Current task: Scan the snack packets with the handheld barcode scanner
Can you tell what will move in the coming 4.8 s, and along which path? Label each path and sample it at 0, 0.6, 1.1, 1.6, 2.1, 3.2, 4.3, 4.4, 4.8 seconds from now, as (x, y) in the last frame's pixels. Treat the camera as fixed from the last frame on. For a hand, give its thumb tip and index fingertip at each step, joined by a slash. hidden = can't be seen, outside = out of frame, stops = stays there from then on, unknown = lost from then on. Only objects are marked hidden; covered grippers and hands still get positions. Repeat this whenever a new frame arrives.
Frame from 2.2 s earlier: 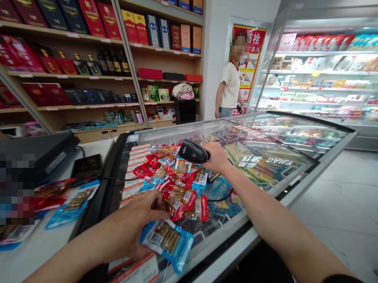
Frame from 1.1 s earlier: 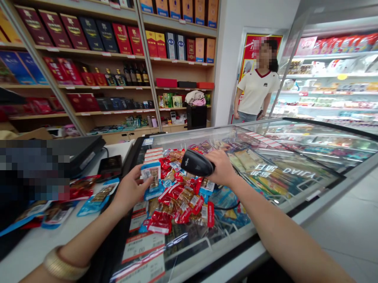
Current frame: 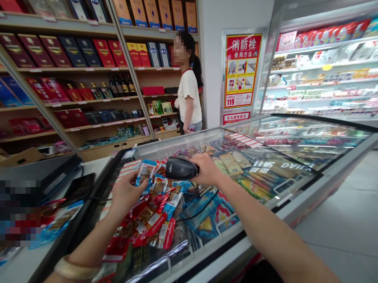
black handheld barcode scanner: (181, 168) (183, 169) (188, 167) (192, 168) (190, 171) (183, 177) (186, 178) (187, 178) (188, 175)
blue snack packet: (145, 173) (154, 174) (113, 189) outside stops
red snack packet: hidden hidden hidden hidden (147, 199) (137, 195) (22, 207) outside hidden
right hand: (186, 178)/(188, 171) (188, 178)/(189, 171) (192, 176)/(192, 169) (194, 175)/(196, 170) (192, 179)/(194, 173) (188, 184)/(185, 175) (190, 183)/(188, 178) (190, 183)/(189, 177) (189, 183)/(189, 175)

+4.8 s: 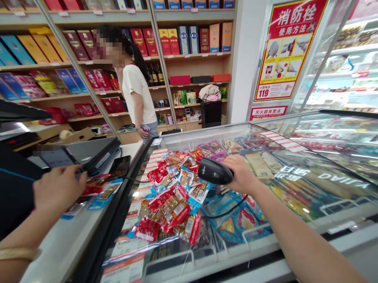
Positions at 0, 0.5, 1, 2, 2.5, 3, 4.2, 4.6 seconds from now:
small orange snack packet: hidden (173, 171) (174, 161) (169, 160) hidden hidden hidden hidden
left hand: (89, 172)/(83, 174) (174, 176)/(175, 169) (167, 163)/(168, 166) (159, 168)/(162, 162) unknown

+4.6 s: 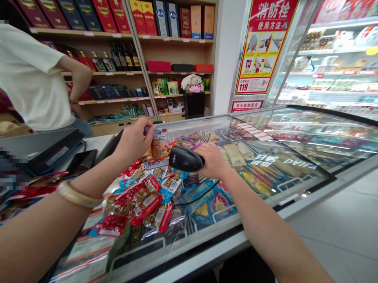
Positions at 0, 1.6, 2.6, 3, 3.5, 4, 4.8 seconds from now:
blue snack packet: (131, 179) (131, 179) (136, 171) (128, 157) (144, 158) (150, 158) hidden
left hand: (153, 129)/(151, 130) outside (133, 177)/(130, 174) (125, 161)/(124, 157) (141, 158)/(143, 164) (147, 156)/(155, 162) unknown

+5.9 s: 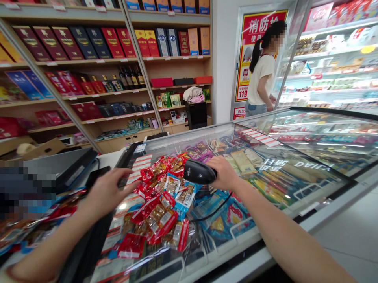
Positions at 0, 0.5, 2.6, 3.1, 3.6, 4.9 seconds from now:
left hand: (139, 183)/(132, 177) (176, 190)/(168, 171) unknown

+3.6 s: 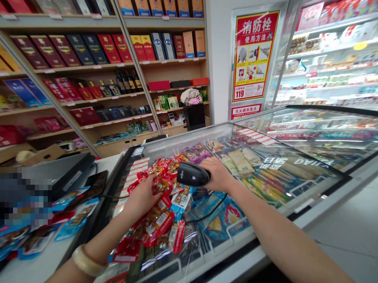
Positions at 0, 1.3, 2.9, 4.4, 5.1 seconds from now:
black handheld barcode scanner: (193, 175) (191, 175) (195, 175) (190, 179) (187, 190)
red snack packet: (162, 186) (153, 184) hidden hidden hidden
red snack packet: hidden hidden hidden (137, 185) (135, 214)
left hand: (158, 193)/(157, 178) (158, 175)/(164, 175) (71, 192)/(78, 187) (149, 193)/(140, 191) (138, 201)/(152, 201)
right hand: (194, 185)/(195, 174) (195, 186)/(193, 174) (197, 186)/(197, 176) (194, 188)/(193, 179) (191, 199)/(190, 189)

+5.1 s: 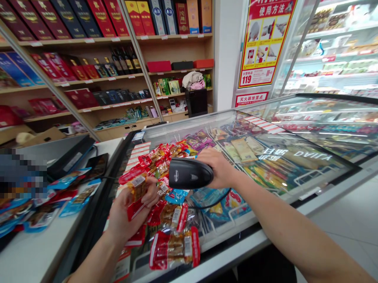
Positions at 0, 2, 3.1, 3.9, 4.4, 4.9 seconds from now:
red snack packet: hidden (136, 221) (136, 194) (124, 192) hidden hidden
left hand: (140, 182)/(154, 183) (80, 179)/(76, 173) (130, 204)/(138, 184) (123, 202)/(121, 178) unknown
right hand: (194, 183)/(193, 173) (198, 175)/(194, 168) (195, 183)/(189, 174) (195, 184)/(189, 174) (197, 179)/(190, 169) (198, 175)/(193, 166)

